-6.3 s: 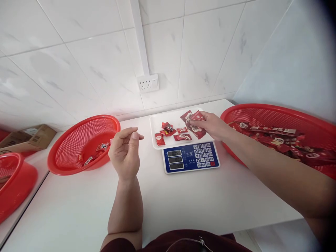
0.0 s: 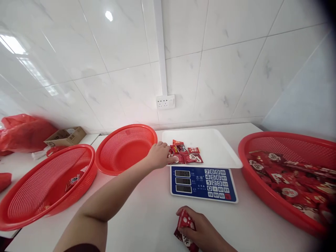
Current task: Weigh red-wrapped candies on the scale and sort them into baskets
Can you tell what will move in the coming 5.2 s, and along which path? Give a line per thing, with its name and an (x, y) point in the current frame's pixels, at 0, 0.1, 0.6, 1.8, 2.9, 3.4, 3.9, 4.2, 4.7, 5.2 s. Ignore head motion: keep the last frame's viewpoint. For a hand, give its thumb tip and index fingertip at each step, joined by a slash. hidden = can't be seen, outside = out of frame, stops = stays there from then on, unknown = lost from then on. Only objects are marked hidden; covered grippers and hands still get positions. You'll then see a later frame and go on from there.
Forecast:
handful of red candy packets: (185, 230) (185, 229) (184, 226) (187, 231) (189, 219) (185, 218) (183, 218) (185, 220) (186, 222) (189, 222)
red and white candy packet: (174, 158) (176, 157) (176, 155) (133, 147) stops
left hand: (178, 156)/(170, 150) (182, 158)/(172, 153) (178, 161)/(175, 157) (164, 159)/(166, 154) (189, 227)/(186, 200) (187, 229)/(186, 202) (191, 233)/(186, 201) (191, 235)/(187, 202) (191, 234)/(187, 204) (188, 228)/(184, 201)
right hand: (181, 229)/(177, 219) (182, 230)/(177, 219) (181, 231)/(177, 219) (181, 227)/(179, 219) (185, 216)/(185, 203) (182, 220)/(183, 207) (184, 222)/(181, 206) (184, 223)/(181, 208) (186, 226)/(181, 210) (193, 225)/(188, 207)

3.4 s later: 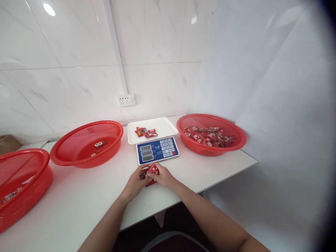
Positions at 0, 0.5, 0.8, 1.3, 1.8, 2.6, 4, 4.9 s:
handful of red candy packets: (150, 174) (148, 174) (149, 174) (151, 176) (153, 176) (173, 179) (174, 153) (164, 147)
dark red candy packet: hidden hidden hidden hidden (148, 180) (152, 188) (103, 143) (103, 143)
left hand: (151, 177)/(150, 165) (153, 178)/(150, 164) (154, 179)/(151, 164) (154, 180)/(151, 166) (153, 179)/(149, 167) (152, 183)/(153, 177) (125, 140)/(123, 142) (139, 143)/(135, 150)
right hand: (147, 174)/(148, 169) (149, 175)/(147, 168) (149, 175)/(147, 168) (151, 176)/(147, 170) (155, 175)/(152, 169) (170, 179)/(167, 179) (172, 150)/(173, 157) (162, 145)/(161, 150)

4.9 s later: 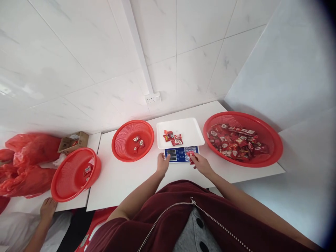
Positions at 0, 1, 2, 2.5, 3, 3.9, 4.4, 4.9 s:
handful of red candy packets: (191, 157) (174, 141) (188, 143) (189, 149) (188, 145) (201, 158) (201, 159) hidden
dark red candy packet: (142, 143) (142, 143) (141, 142) (141, 142) (148, 140) (166, 136) (163, 140) (171, 171)
right hand: (190, 156)/(188, 158) (176, 142)/(173, 139) (186, 144)/(186, 142) (187, 150)/(187, 148) (187, 145)/(186, 143) (201, 160)/(200, 157) (200, 161)/(200, 158) unknown

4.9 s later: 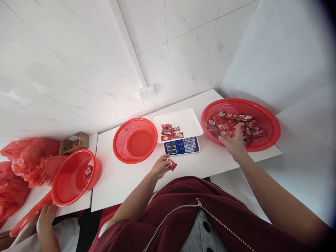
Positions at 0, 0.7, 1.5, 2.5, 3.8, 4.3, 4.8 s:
red candy packet with white label: (178, 134) (178, 134) (178, 134) (177, 135) (147, 143) stops
small red wrapped candy: hidden hidden hidden hidden (168, 135) (170, 133) (131, 150)
left hand: (173, 162)/(169, 155) (171, 156)/(171, 147) (167, 138)/(170, 131) (150, 139)/(147, 136) (149, 158)/(149, 153) stops

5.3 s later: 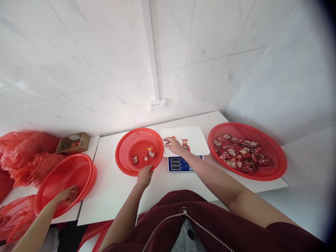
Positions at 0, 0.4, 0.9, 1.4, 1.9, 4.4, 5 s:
orange-red wrapped candy: (172, 138) (172, 138) (172, 138) (171, 139) (143, 151) (143, 151) hidden
bunch of red and white snack packets: hidden hidden hidden hidden hidden (250, 154) (231, 152)
left hand: (152, 171)/(153, 166) (153, 171)/(154, 166) (153, 171)/(153, 166) (153, 171)/(154, 166) (152, 171)/(153, 166) (167, 196)/(169, 198) (215, 162)/(210, 159)
right hand: (166, 144)/(164, 140) (184, 152)/(184, 149) (178, 153)/(178, 151) (174, 144)/(168, 143) (176, 143)/(174, 138) (246, 157)/(246, 155) (237, 148)/(240, 148)

